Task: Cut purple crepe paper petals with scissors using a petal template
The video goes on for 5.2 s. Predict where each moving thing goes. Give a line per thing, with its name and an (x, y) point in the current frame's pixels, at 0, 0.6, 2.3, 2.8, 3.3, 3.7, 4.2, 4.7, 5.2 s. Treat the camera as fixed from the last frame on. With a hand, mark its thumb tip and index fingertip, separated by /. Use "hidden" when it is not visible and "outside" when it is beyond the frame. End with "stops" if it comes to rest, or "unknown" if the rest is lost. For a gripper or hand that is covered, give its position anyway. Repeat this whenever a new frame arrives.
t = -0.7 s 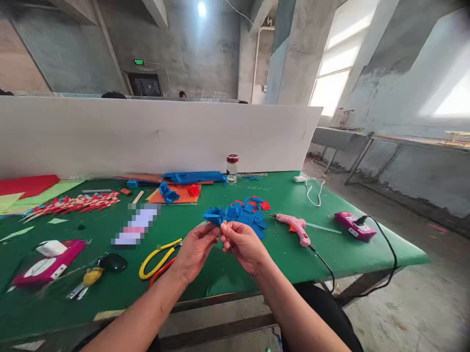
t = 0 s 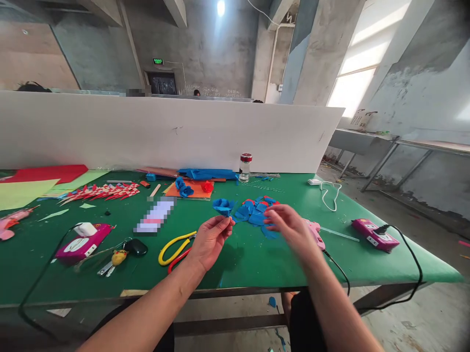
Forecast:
pink hot glue gun: (314, 230) (314, 230) hidden (305, 228) (296, 223) (281, 214) (262, 225) (263, 226) (256, 223)

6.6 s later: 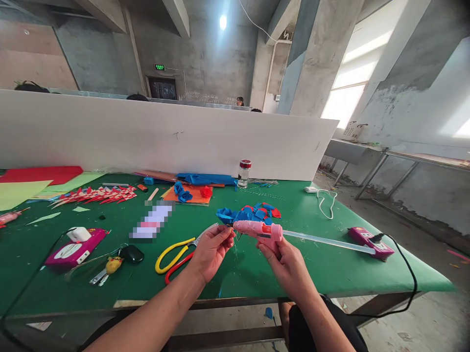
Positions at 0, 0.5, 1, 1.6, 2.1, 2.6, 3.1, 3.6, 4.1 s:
blue paper flower on a wire stem: (226, 216) (226, 216) (227, 216) (226, 215) (227, 216) (227, 216) (223, 214) (222, 214) (216, 209)
pink hot glue gun: (261, 232) (261, 231) (261, 231) (262, 230) (264, 229) (280, 221) (294, 215) (299, 233) (305, 235)
left hand: (233, 230)/(230, 230) (232, 230)/(230, 231) (233, 229)/(231, 231) (233, 231)/(231, 230) (234, 229)/(231, 230) (233, 230)/(231, 231) (230, 227)/(227, 228) (230, 226)/(226, 226) (226, 221)/(222, 221)

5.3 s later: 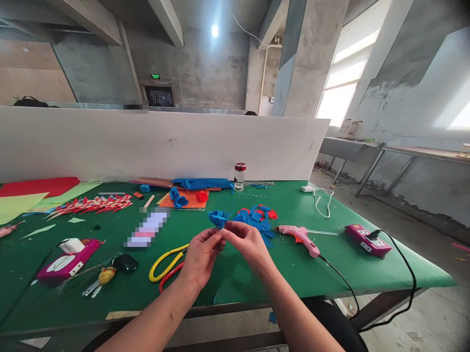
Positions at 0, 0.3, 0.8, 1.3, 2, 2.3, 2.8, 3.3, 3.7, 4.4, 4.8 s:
blue paper flower on a wire stem: (218, 219) (219, 221) (217, 218) (219, 219) (206, 211) (231, 196) (241, 193) (249, 197) (249, 196) (217, 208) (218, 208)
left hand: (225, 232)/(223, 232) (226, 233)/(224, 234) (226, 231)/(223, 231) (228, 233)/(226, 234) (213, 224)/(213, 225) (215, 223)/(218, 222) (233, 237)/(233, 236) (237, 240)/(236, 243) (239, 242)/(239, 242) (219, 226)/(221, 228) (222, 231)/(222, 232)
right hand: (223, 230)/(222, 228) (221, 234)/(224, 231) (235, 222)/(233, 224) (220, 232)/(221, 232) (215, 241)/(210, 241) (225, 228)/(223, 231) (230, 224)/(228, 227) (237, 219)/(232, 222) (238, 219)/(235, 225) (217, 235)/(216, 244) (219, 234)/(218, 243)

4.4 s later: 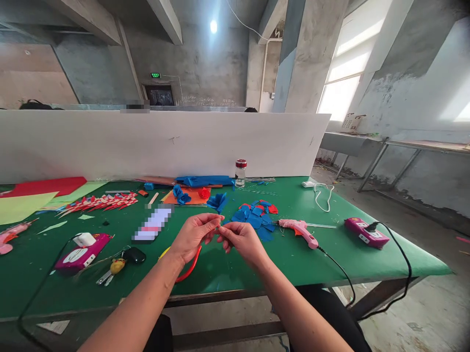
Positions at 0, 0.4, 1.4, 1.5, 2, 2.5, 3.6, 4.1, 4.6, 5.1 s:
blue paper flower on a wire stem: (218, 202) (219, 202) (214, 195) (215, 196) (205, 188) (226, 200) (226, 201) (222, 199) (225, 200) (239, 201)
left hand: (220, 219)/(222, 221) (223, 223)/(223, 225) (223, 221)/(222, 223) (222, 221)/(221, 223) (214, 218)/(215, 220) (232, 228)/(229, 231) (231, 229)/(228, 231) (228, 227)/(226, 231) (232, 229)/(229, 232) (241, 243)/(237, 247)
right hand: (219, 227)/(217, 236) (220, 226)/(219, 234) (218, 229)/(219, 235) (219, 229)/(219, 233) (235, 226)/(236, 230) (232, 223)/(232, 225) (236, 221)/(236, 223) (241, 240)/(241, 238) (240, 220)/(237, 219) (237, 223)/(240, 226)

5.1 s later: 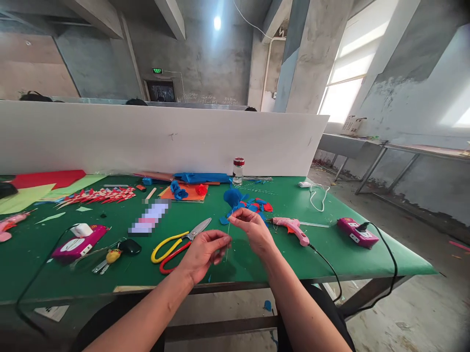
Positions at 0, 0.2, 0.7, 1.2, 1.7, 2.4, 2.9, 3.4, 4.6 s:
blue paper flower on a wire stem: (233, 198) (233, 196) (238, 197) (256, 191) (253, 192) (235, 201) (237, 200) (238, 197) (226, 193)
left hand: (232, 237)/(229, 242) (236, 275)/(231, 284) outside (244, 261)/(246, 241) outside (231, 226)/(235, 231) (230, 225)/(233, 229) (229, 228)/(232, 231) (222, 225)/(225, 229)
right hand: (229, 218)/(233, 221) (232, 217)/(235, 220) (235, 218)/(239, 221) (250, 207)/(254, 211) (246, 209)/(250, 213) (228, 217)/(232, 222) (227, 218)/(231, 222) (229, 215)/(230, 219) (238, 209)/(237, 215)

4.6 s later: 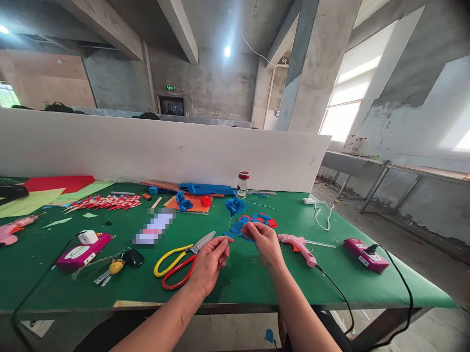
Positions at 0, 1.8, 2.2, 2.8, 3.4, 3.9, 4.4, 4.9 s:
blue paper flower on a wire stem: (235, 206) (212, 190) (213, 191) (217, 193) (218, 195) (218, 194) (225, 199) (240, 210)
left hand: (230, 239)/(233, 243) (209, 226)/(212, 226) (209, 227)/(213, 226) (212, 229)/(216, 228) (214, 229)/(216, 228) (214, 230)/(217, 229) (219, 234)/(222, 234) (232, 242)/(233, 248)

